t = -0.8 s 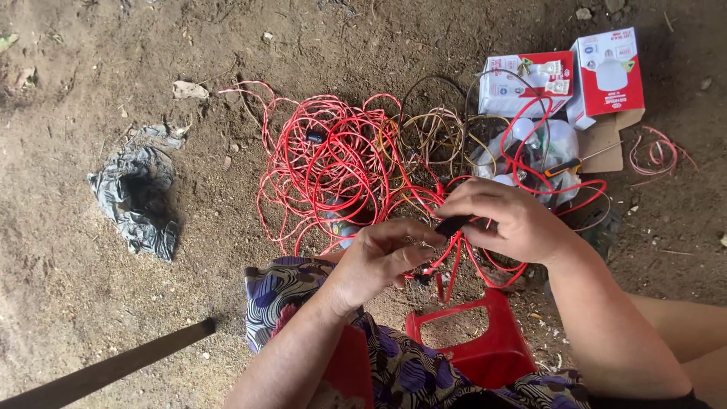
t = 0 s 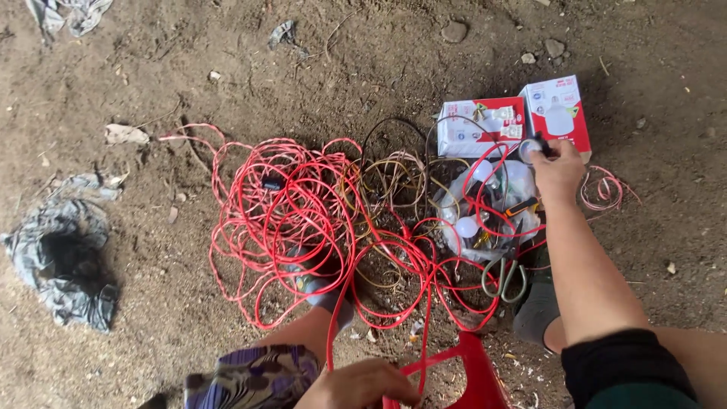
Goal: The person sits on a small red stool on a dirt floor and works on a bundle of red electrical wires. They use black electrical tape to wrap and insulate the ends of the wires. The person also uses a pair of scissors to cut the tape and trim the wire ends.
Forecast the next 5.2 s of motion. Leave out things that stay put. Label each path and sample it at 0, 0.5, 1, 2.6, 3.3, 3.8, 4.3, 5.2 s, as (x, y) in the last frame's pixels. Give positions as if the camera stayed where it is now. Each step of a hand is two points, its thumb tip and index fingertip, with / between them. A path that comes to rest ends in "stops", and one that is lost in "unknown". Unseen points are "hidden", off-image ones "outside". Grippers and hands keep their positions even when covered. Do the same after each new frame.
roll of black electrical tape: (534, 149) (555, 126) (553, 132) hidden (573, 200) stops
red electrical wire: (427, 290) (422, 274) (418, 263) outside hidden outside (327, 405) outside
right hand: (533, 153)/(544, 148) (555, 123)/(559, 125) (549, 130)/(547, 125) outside unknown

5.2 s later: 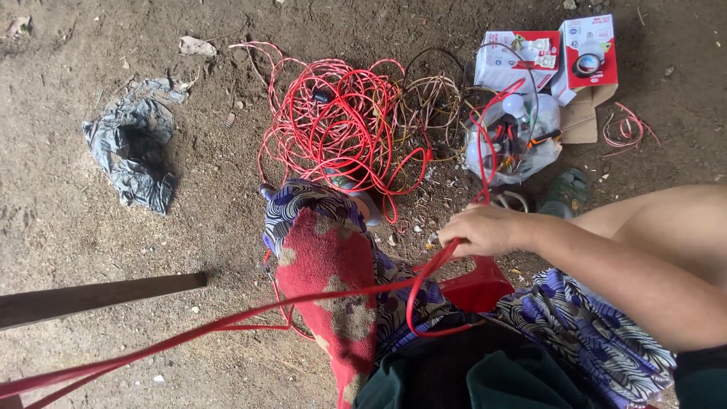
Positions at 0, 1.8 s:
red electrical wire: (341, 293) (336, 141)
left hand: (92, 371)/(97, 368) (245, 368)/(192, 358)
right hand: (451, 255)/(460, 249) outside

